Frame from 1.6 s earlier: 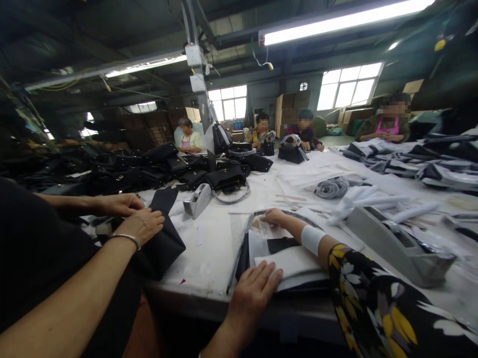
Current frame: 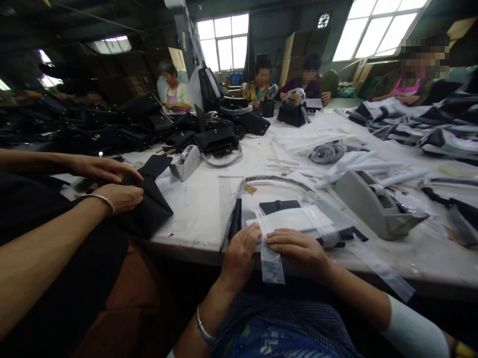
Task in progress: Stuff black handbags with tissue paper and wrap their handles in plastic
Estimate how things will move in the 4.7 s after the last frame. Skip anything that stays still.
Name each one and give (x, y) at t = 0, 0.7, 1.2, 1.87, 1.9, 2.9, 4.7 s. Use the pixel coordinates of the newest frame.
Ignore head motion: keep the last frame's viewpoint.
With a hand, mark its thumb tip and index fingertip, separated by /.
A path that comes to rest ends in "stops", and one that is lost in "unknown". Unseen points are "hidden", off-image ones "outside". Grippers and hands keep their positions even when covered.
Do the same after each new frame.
translucent wrapping strip: (270, 257) (271, 261) (273, 266) (270, 267) (270, 267) (262, 236) (262, 233)
right hand: (278, 250)/(269, 249) (277, 243)/(265, 229) (293, 272)/(277, 265) (280, 294)/(264, 288) (280, 297)/(264, 290) (260, 226)/(258, 222) (454, 197)/(447, 207)

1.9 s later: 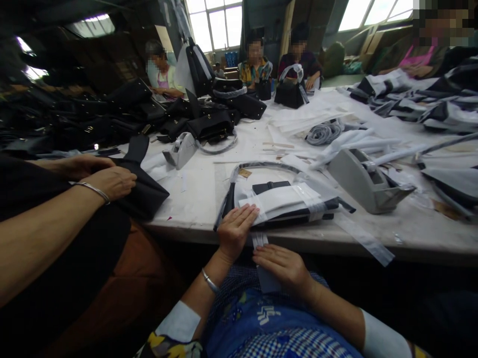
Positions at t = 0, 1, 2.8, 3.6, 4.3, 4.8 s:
black handbag wrapped in white tissue: (282, 203) (271, 201) (275, 202) (278, 201) (271, 203) (270, 201)
translucent wrapping strip: (261, 242) (253, 215) (254, 212) (255, 212) (249, 211) (248, 207)
left hand: (249, 221)/(260, 211) (246, 219)/(250, 213) (243, 222)/(254, 208) stops
right hand: (269, 266)/(254, 261) (252, 207)/(251, 203) (439, 168)/(432, 178) (392, 213)/(375, 213) (256, 203)/(255, 202) (251, 205)/(251, 199)

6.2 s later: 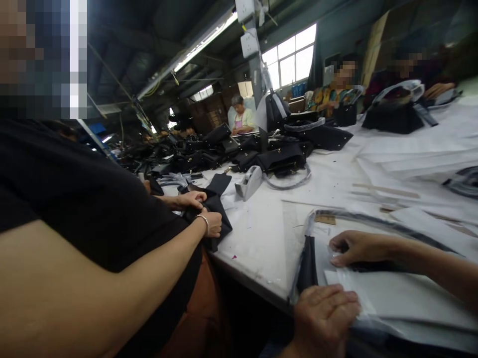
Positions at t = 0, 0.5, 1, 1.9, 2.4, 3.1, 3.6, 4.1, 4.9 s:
black handbag wrapped in white tissue: (396, 298) (406, 311) (408, 308) (403, 278) (410, 277) (422, 276) (448, 345) (476, 354) (453, 292)
translucent wrapping strip: (342, 283) (342, 287) (350, 292) hidden hidden hidden hidden hidden hidden
coiled strap in plastic: (465, 181) (465, 181) (465, 181) (465, 181) outside outside (373, 213) (370, 208) (356, 210)
left hand: (352, 314)/(365, 308) (341, 316)/(365, 310) (310, 269)/(306, 253) (300, 224)/(321, 221) unknown
right hand: (332, 263)/(346, 260) (322, 237)/(341, 250) outside (469, 243)/(440, 215) outside outside (428, 224)/(398, 213) (415, 210)/(387, 202) outside/(452, 211)

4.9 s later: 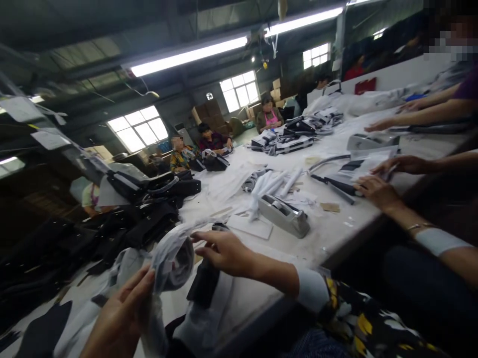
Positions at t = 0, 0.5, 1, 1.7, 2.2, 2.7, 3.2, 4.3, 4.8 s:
black handbag wrapped in white tissue: (200, 284) (206, 267) (199, 272) (187, 280) (178, 293) (177, 305) (177, 310) (177, 304) (190, 300)
coiled strap in plastic: (174, 261) (168, 233) (173, 236) (181, 240) (175, 248) (185, 248) (189, 245) (189, 245) (194, 235)
brown and white paper band: hidden hidden hidden (231, 221) (202, 253) (180, 253) (172, 245) (190, 260) (183, 255)
right hand: (198, 251)/(189, 243) (297, 192)/(296, 193) (295, 194)/(300, 193) (244, 220)/(244, 221) (208, 256)/(210, 252) (188, 262)/(180, 258) (181, 252)/(180, 256) (192, 258)/(184, 252) (183, 253)/(187, 248)

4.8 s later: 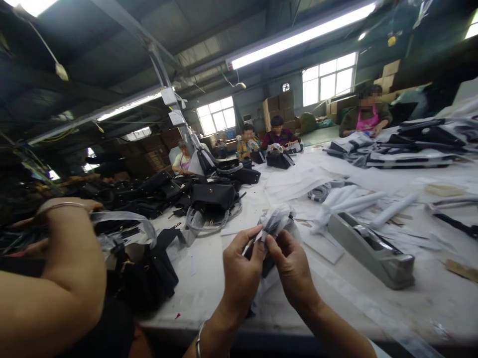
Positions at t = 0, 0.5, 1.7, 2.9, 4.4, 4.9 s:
black handbag wrapped in white tissue: (267, 278) (270, 278) (258, 264) (253, 269) (253, 279) (253, 278)
coiled strap in plastic: (276, 225) (275, 229) (241, 218) (241, 226) (257, 232) (255, 232)
brown and white paper band: (264, 238) (264, 240) (238, 224) (239, 233) (249, 243) (249, 241)
left hand: (262, 240)/(262, 229) (257, 247)/(261, 227) (241, 224)/(229, 214) (241, 231)/(231, 223) (248, 246)/(242, 232) (251, 243)/(243, 233)

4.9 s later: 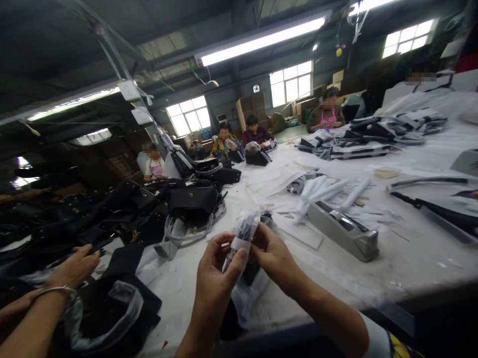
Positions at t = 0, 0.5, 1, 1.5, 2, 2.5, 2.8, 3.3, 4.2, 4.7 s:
black handbag wrapped in white tissue: (248, 283) (233, 280) (246, 283) (253, 270) (257, 273) (259, 280) stops
coiled strap in plastic: (245, 234) (253, 231) (258, 227) (263, 223) (264, 211) (259, 205) stops
brown and white paper band: (240, 245) (248, 249) (265, 237) (265, 226) (263, 228) hidden hidden hidden (258, 226) (258, 226)
brown hang tag with string: (237, 242) (237, 242) (237, 242) (237, 242) (232, 239) (219, 226) (229, 231) (273, 239) (319, 298) (298, 293)
left hand: (243, 247)/(233, 237) (248, 259)/(239, 245) (246, 316)/(235, 277) (225, 245)/(225, 244) (226, 230)/(225, 232) (218, 194)/(222, 189) (226, 189)/(227, 171) (238, 214)/(245, 203) (273, 250)/(282, 239) (256, 269)/(258, 263)
right hand: (240, 242)/(241, 233) (248, 248)/(241, 234) (264, 233)/(261, 221) (273, 224)/(264, 222) (274, 230)/(271, 222) (241, 219)/(233, 201) (232, 230)/(225, 218) (272, 231)/(258, 213) (281, 260)/(272, 266) (267, 262)/(272, 282)

